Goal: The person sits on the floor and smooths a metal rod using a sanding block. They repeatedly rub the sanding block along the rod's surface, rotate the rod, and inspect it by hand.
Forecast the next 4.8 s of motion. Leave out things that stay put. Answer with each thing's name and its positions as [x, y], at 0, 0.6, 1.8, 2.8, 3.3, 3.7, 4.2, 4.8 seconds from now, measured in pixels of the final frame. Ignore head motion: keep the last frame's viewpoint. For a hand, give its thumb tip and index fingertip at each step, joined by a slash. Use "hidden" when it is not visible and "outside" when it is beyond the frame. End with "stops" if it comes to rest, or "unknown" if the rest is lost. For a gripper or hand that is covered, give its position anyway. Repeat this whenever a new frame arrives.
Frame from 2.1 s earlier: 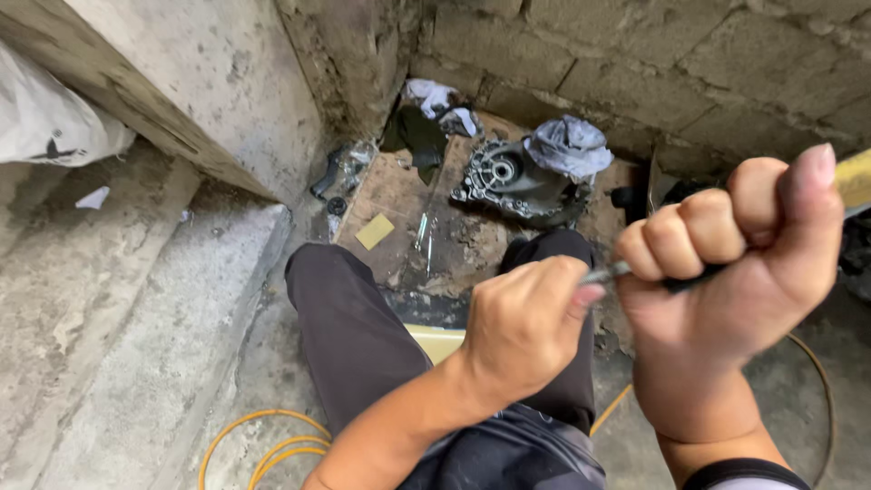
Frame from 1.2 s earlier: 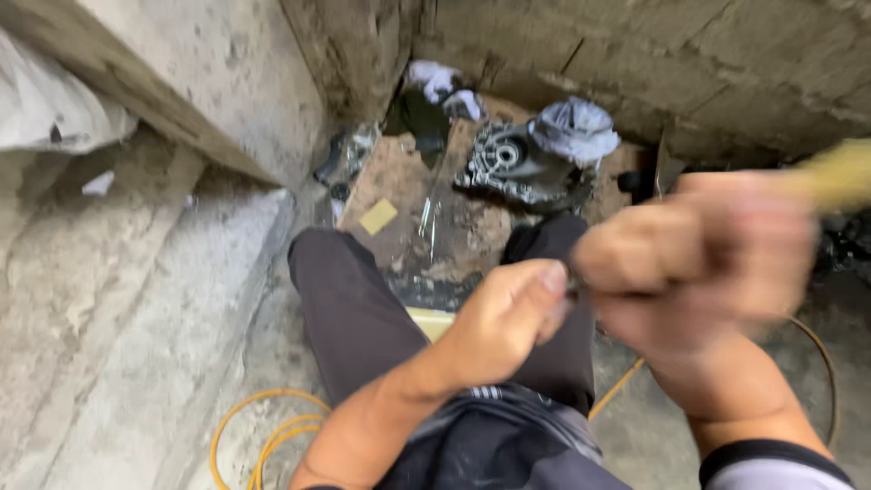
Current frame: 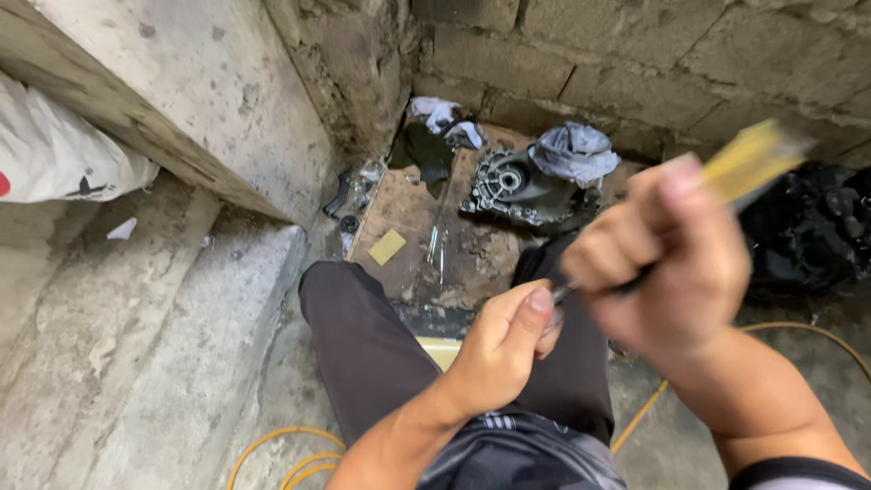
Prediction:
silver metal rod: [563, 290] hidden hidden [554, 305] [561, 311] [569, 305] [565, 312] [560, 320]
dark sandpaper sheet with yellow backing: [728, 173] [716, 217] [692, 216] [744, 240] [748, 220] [743, 230] [738, 243] [795, 241]
left hand: [545, 293]/[541, 338] [532, 309]/[531, 356] [539, 293]/[539, 346] [549, 304]/[551, 307] [549, 304]/[545, 336] [541, 309]/[541, 311] [534, 308]/[538, 304] [537, 309]/[537, 317]
right hand: [681, 167]/[680, 252] [676, 206]/[676, 284] [650, 191]/[651, 265] [714, 223]/[690, 285] [701, 220]/[692, 285] [726, 219]/[710, 286] [728, 213]/[699, 284] [720, 225]/[696, 297]

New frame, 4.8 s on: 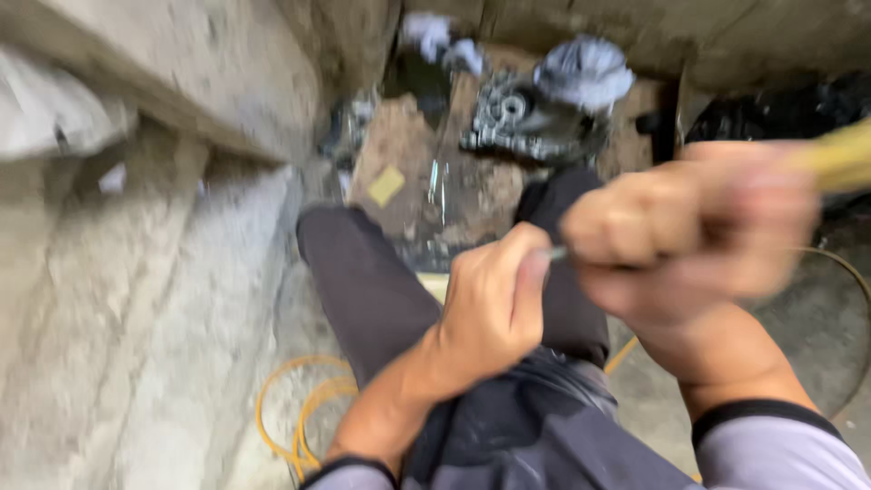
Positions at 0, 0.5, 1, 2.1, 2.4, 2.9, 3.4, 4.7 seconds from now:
silver metal rod: [559, 253] [582, 180] [502, 189] [484, 240] [522, 180] [528, 183] [555, 190] [558, 202]
dark sandpaper sheet with yellow backing: [823, 163] [753, 217] [630, 213] [654, 307] [642, 233] [657, 249] [652, 266] [633, 289]
left hand: [537, 243]/[537, 251] [511, 236]/[524, 261] [513, 240]/[526, 242] [549, 298]/[559, 302] [524, 233]/[525, 234] [523, 263]/[525, 246] [518, 251]/[543, 248] [523, 271]/[551, 296]
right hand: [740, 148]/[703, 227] [862, 121]/[787, 197] [644, 192]/[605, 174] [685, 296]/[596, 250] [648, 231]/[614, 182] [656, 257]/[649, 208] [652, 276]/[639, 233] [648, 311]/[621, 260]

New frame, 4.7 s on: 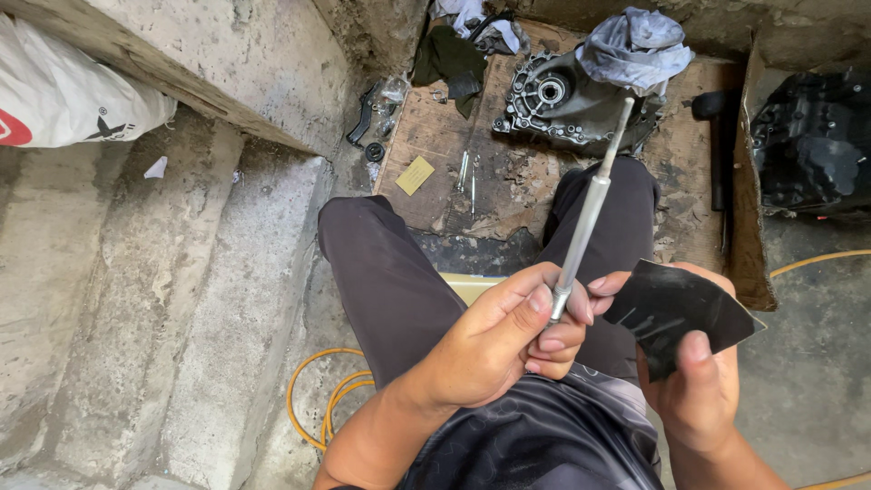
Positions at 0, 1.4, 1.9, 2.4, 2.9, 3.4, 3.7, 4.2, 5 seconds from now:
silver metal rod: [591, 212] [574, 264] [595, 276] [603, 256] [627, 272] [625, 284] [603, 285] [611, 295] [643, 292]
dark sandpaper sheet with yellow backing: [676, 312] [702, 215] [757, 191] outside outside outside [868, 311] outside [731, 336]
left hand: [548, 288]/[579, 317] [569, 277]/[565, 267] [588, 279]/[570, 289] [579, 266]/[581, 256] [589, 276]/[592, 264] [610, 289]/[602, 275] [589, 290]/[587, 270] [594, 298]/[591, 278] [597, 299]/[587, 291]
right hand: [694, 341]/[664, 277] [702, 196]/[679, 219] [703, 185]/[705, 249] [785, 197]/[753, 261] [869, 241]/[815, 284] outside/[813, 314] outside/[822, 333] outside/[839, 330] [797, 299]/[760, 322]

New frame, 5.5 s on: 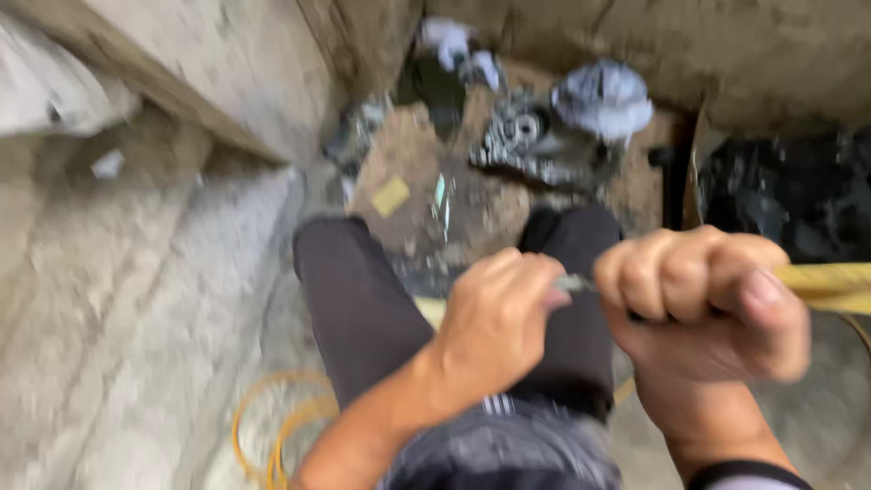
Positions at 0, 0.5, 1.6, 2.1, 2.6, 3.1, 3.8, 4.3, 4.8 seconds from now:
silver metal rod: [574, 284] [550, 102] [520, 56] [512, 58] [508, 69] [505, 69] [524, 63] [515, 63] [511, 69]
dark sandpaper sheet with yellow backing: [810, 286] [721, 97] [670, 60] [651, 52] [644, 64] [636, 49] [672, 34] [659, 36] [682, 37]
left hand: [559, 297]/[558, 282] [521, 110]/[522, 97] [505, 66]/[502, 53] [504, 69]/[493, 62] [497, 81]/[492, 68] [498, 79]/[489, 72] [484, 77]/[480, 63] [485, 75]/[481, 62] [465, 89]/[468, 93]
right hand: [773, 309]/[748, 325] [664, 79]/[640, 115] [680, 50]/[641, 92] [656, 40]/[623, 85] [650, 53]/[623, 92] [647, 41]/[623, 87] [642, 21]/[612, 77] [630, 29]/[600, 78] [729, 12]/[700, 21]

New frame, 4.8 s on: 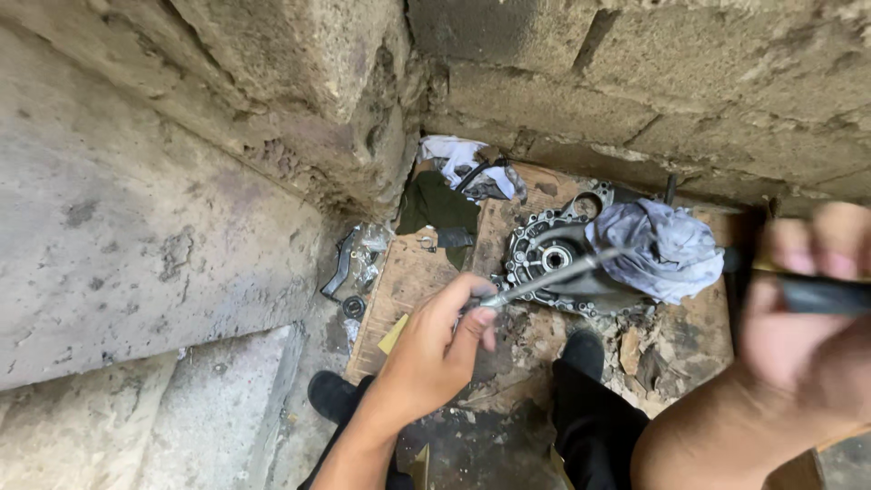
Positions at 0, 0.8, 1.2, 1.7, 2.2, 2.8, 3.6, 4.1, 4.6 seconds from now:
silver metal rod: [547, 279] [520, 254] [520, 239] [504, 253] [510, 268] [518, 282] [515, 299] [518, 274] [517, 284]
dark sandpaper sheet with yellow backing: [823, 291] [584, 209] [562, 240] [682, 192] [643, 204] [668, 254] [562, 260] [626, 210] [542, 227]
left hand: [487, 310]/[490, 307] [502, 282]/[514, 281] [496, 268]/[496, 278] [496, 271]/[496, 288] [504, 286]/[517, 276] [499, 295]/[533, 296] [511, 314]/[504, 304] [502, 297]/[495, 296] [512, 300]/[506, 294]
right hand: outside/[855, 272] [574, 201]/[558, 190] [573, 224]/[538, 201] [717, 194]/[704, 146] [654, 197]/[672, 114] [695, 267]/[670, 167] [532, 272]/[584, 179] [632, 197]/[664, 126] [533, 243]/[583, 165]

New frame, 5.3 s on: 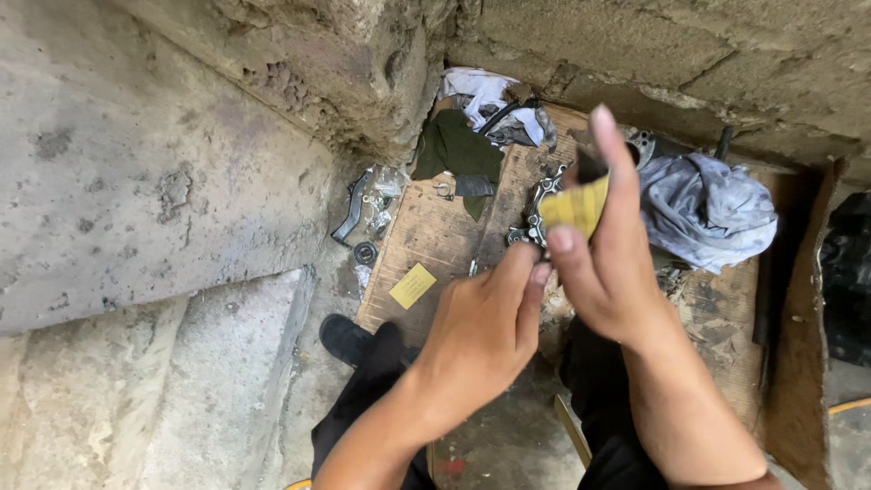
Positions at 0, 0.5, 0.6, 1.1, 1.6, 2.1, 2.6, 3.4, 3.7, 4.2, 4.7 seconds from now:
silver metal rod: [544, 256] [550, 253] [551, 253] [551, 252] [539, 262] [541, 251] [538, 244] [533, 231] [448, 175] [389, 297] [366, 262]
dark sandpaper sheet with yellow backing: [578, 201] [577, 219] [583, 190] [587, 189] [576, 223] [582, 194] [569, 220] [569, 155] [490, 177] [422, 197] [437, 200]
left hand: [545, 271]/[528, 275] [548, 274]/[535, 286] [541, 271]/[525, 292] [541, 270]/[534, 265] [542, 275]/[520, 261] [535, 272]/[515, 274] [531, 277]/[527, 260] [515, 248]/[506, 251] [454, 206]/[445, 201] [381, 316]/[382, 307] [393, 268]/[371, 257]
right hand: [560, 216]/[621, 122] [556, 231]/[585, 139] [567, 215]/[618, 122] [566, 214]/[616, 118] [567, 232]/[591, 136] [573, 210]/[617, 120] [557, 229]/[583, 147] [606, 150]/[664, 81] [596, 139]/[585, 120] [419, 180]/[403, 160] [425, 176]/[410, 162]

